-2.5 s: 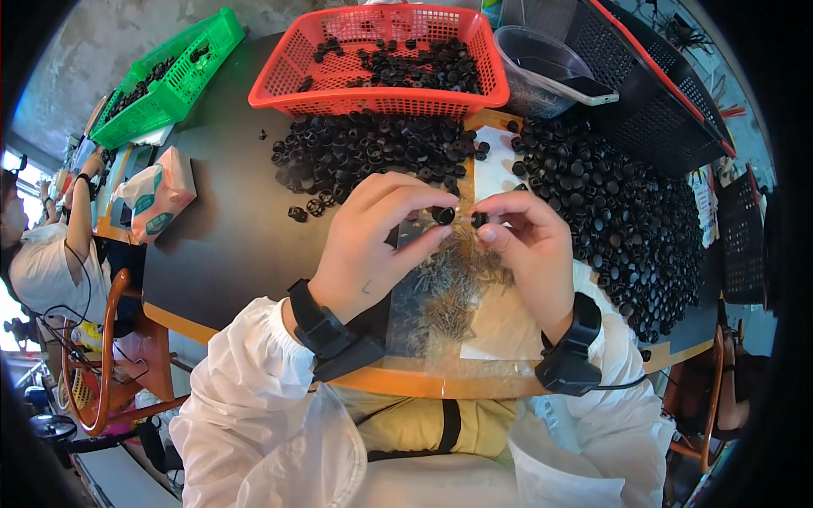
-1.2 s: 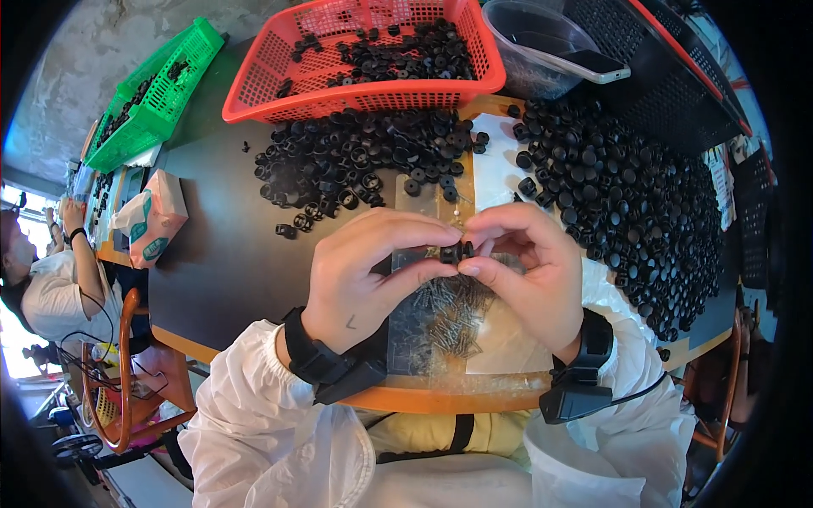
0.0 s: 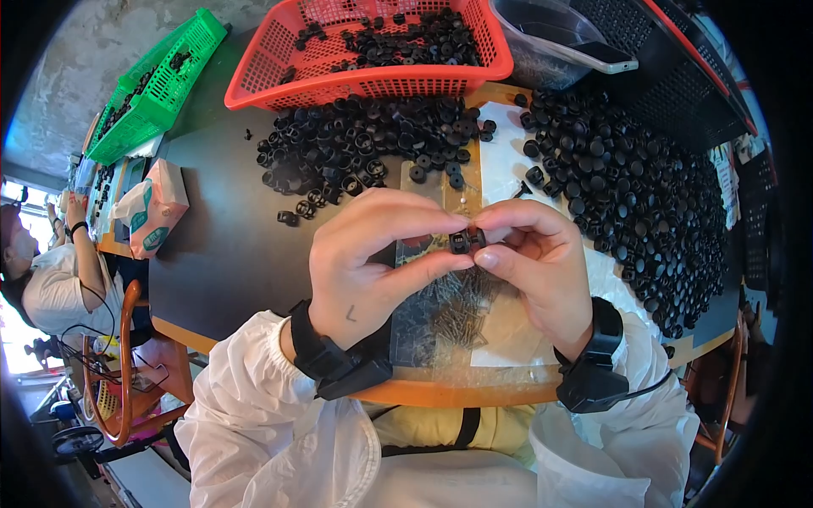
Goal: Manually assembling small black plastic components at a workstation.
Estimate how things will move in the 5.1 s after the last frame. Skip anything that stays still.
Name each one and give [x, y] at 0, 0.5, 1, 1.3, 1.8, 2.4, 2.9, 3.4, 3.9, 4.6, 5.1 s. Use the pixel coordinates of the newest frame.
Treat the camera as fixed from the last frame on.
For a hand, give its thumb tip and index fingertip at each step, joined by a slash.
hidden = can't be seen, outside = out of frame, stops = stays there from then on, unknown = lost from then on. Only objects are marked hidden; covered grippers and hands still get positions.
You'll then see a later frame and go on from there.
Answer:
black plastic cap: [460, 241] [459, 240] [462, 238] [462, 240] [456, 261] [483, 319] [488, 319] [470, 313] [699, 160] hidden hidden
small black plastic wheel: [476, 239] [476, 239] [477, 240] [478, 242] [472, 262] [499, 328] [498, 319] hidden hidden hidden hidden
left hand: [457, 266]/[452, 220] [454, 260]/[452, 220] [454, 259]/[453, 219] [458, 265]/[459, 223] [460, 279]/[458, 241] [471, 336]/[489, 308] [472, 341]/[507, 308] [465, 334]/[497, 284] [328, 141]/[341, 123] [379, 206]/[393, 204] [436, 220]/[435, 208]
right hand: [480, 261]/[478, 213] [480, 256]/[475, 214] [487, 250]/[482, 211] [482, 246]/[480, 206] [491, 252]/[468, 205] [495, 342]/[486, 316] [487, 350]/[480, 322] [468, 329]/[457, 316] [688, 161]/[693, 147] [427, 206]/[427, 186] [503, 212]/[500, 182]

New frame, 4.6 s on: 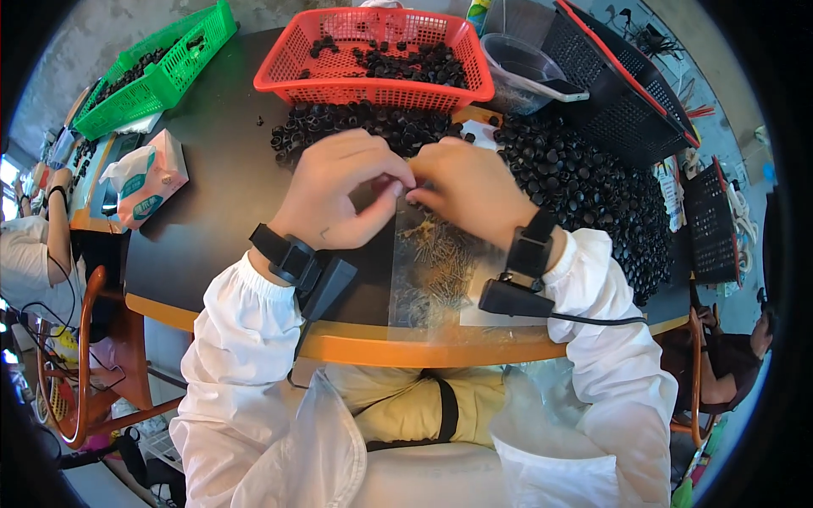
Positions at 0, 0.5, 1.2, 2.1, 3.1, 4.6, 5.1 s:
small black plastic wheel: hidden [479, 192] [465, 212] [481, 186] [459, 212] [462, 211] [459, 232]
black plastic cap: hidden hidden hidden hidden [446, 210] [449, 210] [451, 229]
left hand: [388, 184]/[403, 180] [423, 208]/[424, 197] [441, 218]/[440, 209] [365, 181]/[355, 154] [436, 225]/[445, 192] [444, 229]/[451, 193] [442, 236]/[460, 214]
right hand: [418, 194]/[418, 179] [478, 202]/[476, 178] [463, 227]/[464, 202] [486, 195]/[479, 174] [460, 227]/[461, 204] [463, 233]/[462, 195] [461, 242]/[445, 193]

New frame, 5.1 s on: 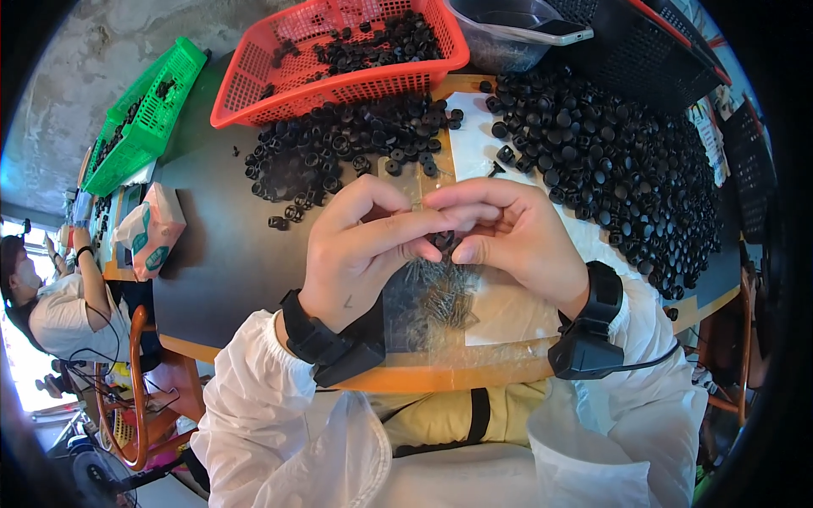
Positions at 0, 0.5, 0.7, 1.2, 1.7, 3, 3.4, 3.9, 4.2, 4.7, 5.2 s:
black plastic cap: [441, 240] [442, 237] [562, 116] hidden hidden hidden hidden hidden hidden hidden hidden
small black plastic wheel: hidden hidden hidden hidden [478, 128] [443, 240] [443, 233] [447, 231] [473, 193] [465, 187] [449, 213]
black plastic cap: hidden hidden hidden hidden hidden hidden hidden hidden hidden [300, 156] [417, 207]
left hand: [433, 247]/[448, 221] [434, 248]/[444, 211] [348, 184]/[346, 154] [394, 207]/[391, 205] [408, 264]/[409, 245] [432, 243]/[426, 234] [428, 238]/[417, 227] [416, 236]/[417, 215] [326, 173]/[295, 175] [307, 164]/[292, 155] [404, 216]/[405, 186]
right hand: [455, 253]/[428, 197] [458, 242]/[429, 205] [578, 127]/[580, 104] [506, 123]/[498, 105] [483, 141]/[478, 121] [442, 258]/[443, 224] [445, 253]/[442, 219] [454, 254]/[446, 206] [480, 209]/[473, 181] [473, 198]/[463, 173] [463, 228]/[458, 194]

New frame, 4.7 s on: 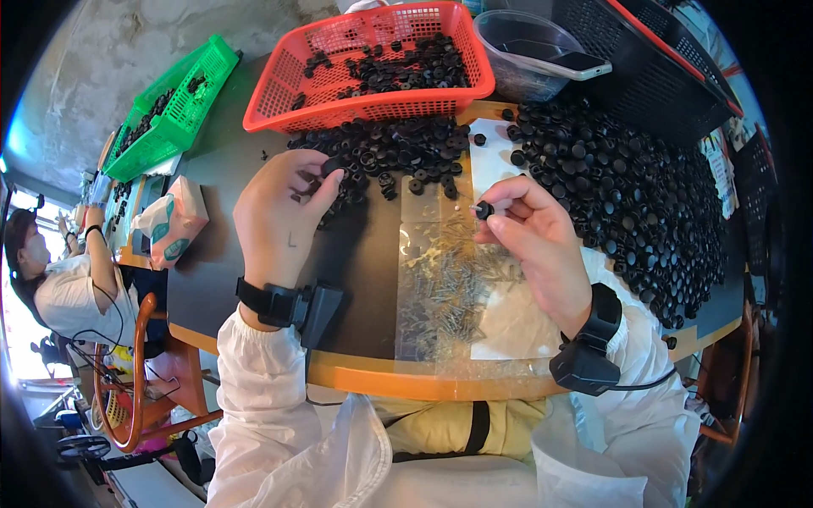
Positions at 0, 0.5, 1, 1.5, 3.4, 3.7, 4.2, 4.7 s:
small black plastic wheel: [484, 211] [468, 234] [458, 235] [458, 239] [463, 242] [465, 243] [464, 245] [466, 250]
black plastic cap: [332, 168] [439, 227] [438, 235] [443, 235] [448, 241] [452, 245] stops
left hand: [337, 176]/[323, 166] [427, 233]/[429, 205] [427, 248]/[434, 212] [430, 252]/[440, 218] [443, 258]/[443, 220] [447, 269]/[445, 229] [447, 274]/[443, 235] [444, 267]/[443, 232]
right hand: [491, 222]/[483, 198] [480, 249]/[477, 217] [471, 250]/[469, 221] [466, 254]/[467, 226] [467, 258]/[473, 214] [469, 257]/[469, 217] [470, 259]/[468, 216] [470, 264]/[463, 235]

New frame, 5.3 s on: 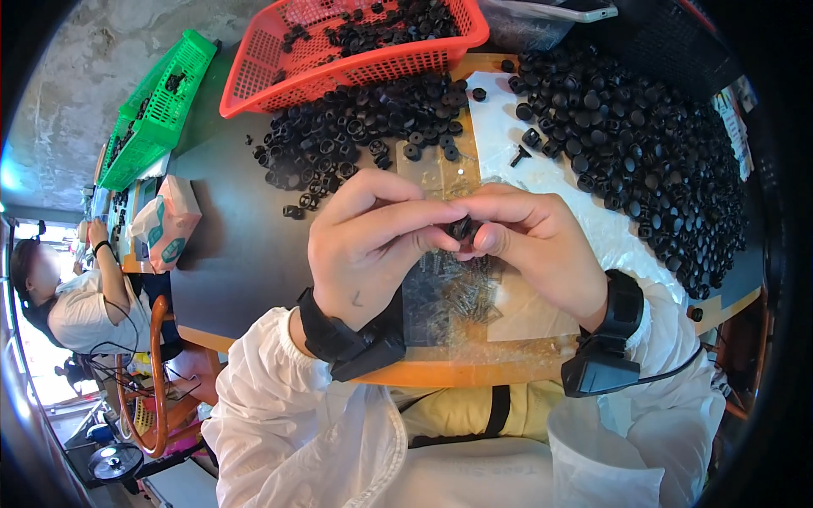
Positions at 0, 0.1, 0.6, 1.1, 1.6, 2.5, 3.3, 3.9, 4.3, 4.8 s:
small black plastic wheel: hidden hidden hidden hidden hidden [498, 160] [477, 207] [478, 221] [483, 197] [479, 201]
left hand: [446, 238]/[450, 209] [443, 233]/[451, 207] [455, 243]/[465, 211] [345, 159]/[360, 136] [428, 207]/[434, 188] [433, 212]/[437, 191] [438, 221]/[441, 204] [445, 232]/[462, 211] [346, 159]/[326, 140] [363, 146]/[354, 125]
right hand: [468, 238]/[436, 211] [465, 240]/[436, 215] [474, 239]/[452, 214] [668, 106]/[667, 72] [477, 108]/[460, 91] [501, 172]/[483, 144] [483, 218]/[467, 189] [478, 234]/[464, 200] [487, 218]/[482, 180] [481, 220]/[474, 189]

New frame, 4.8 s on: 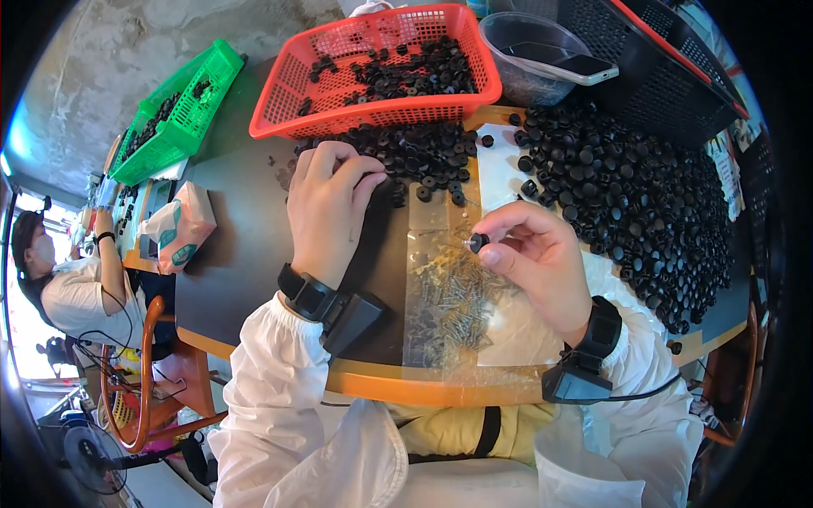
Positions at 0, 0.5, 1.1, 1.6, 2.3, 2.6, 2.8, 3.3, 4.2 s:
small black plastic wheel: [478, 241] [475, 238] [472, 242] [471, 248] [477, 255] [477, 254] [479, 248] [475, 252] [477, 263]
black plastic cap: hidden hidden [456, 246] [456, 250] [462, 257] [461, 256] [457, 251] [459, 254] [463, 263]
left hand: [377, 182]/[371, 161] [384, 187]/[382, 165] [452, 262]/[454, 224] [453, 267]/[454, 231] [462, 287]/[449, 240] [462, 280]/[449, 240] [459, 279]/[446, 238] [457, 271]/[455, 235] [459, 281]/[458, 240]
right hand: [479, 258]/[475, 231] [477, 254]/[473, 229] [470, 258]/[471, 233] [469, 265]/[471, 238] [478, 271]/[479, 243] [476, 270]/[477, 243] [478, 266]/[480, 236] [474, 269]/[476, 238] [468, 281]/[481, 255]

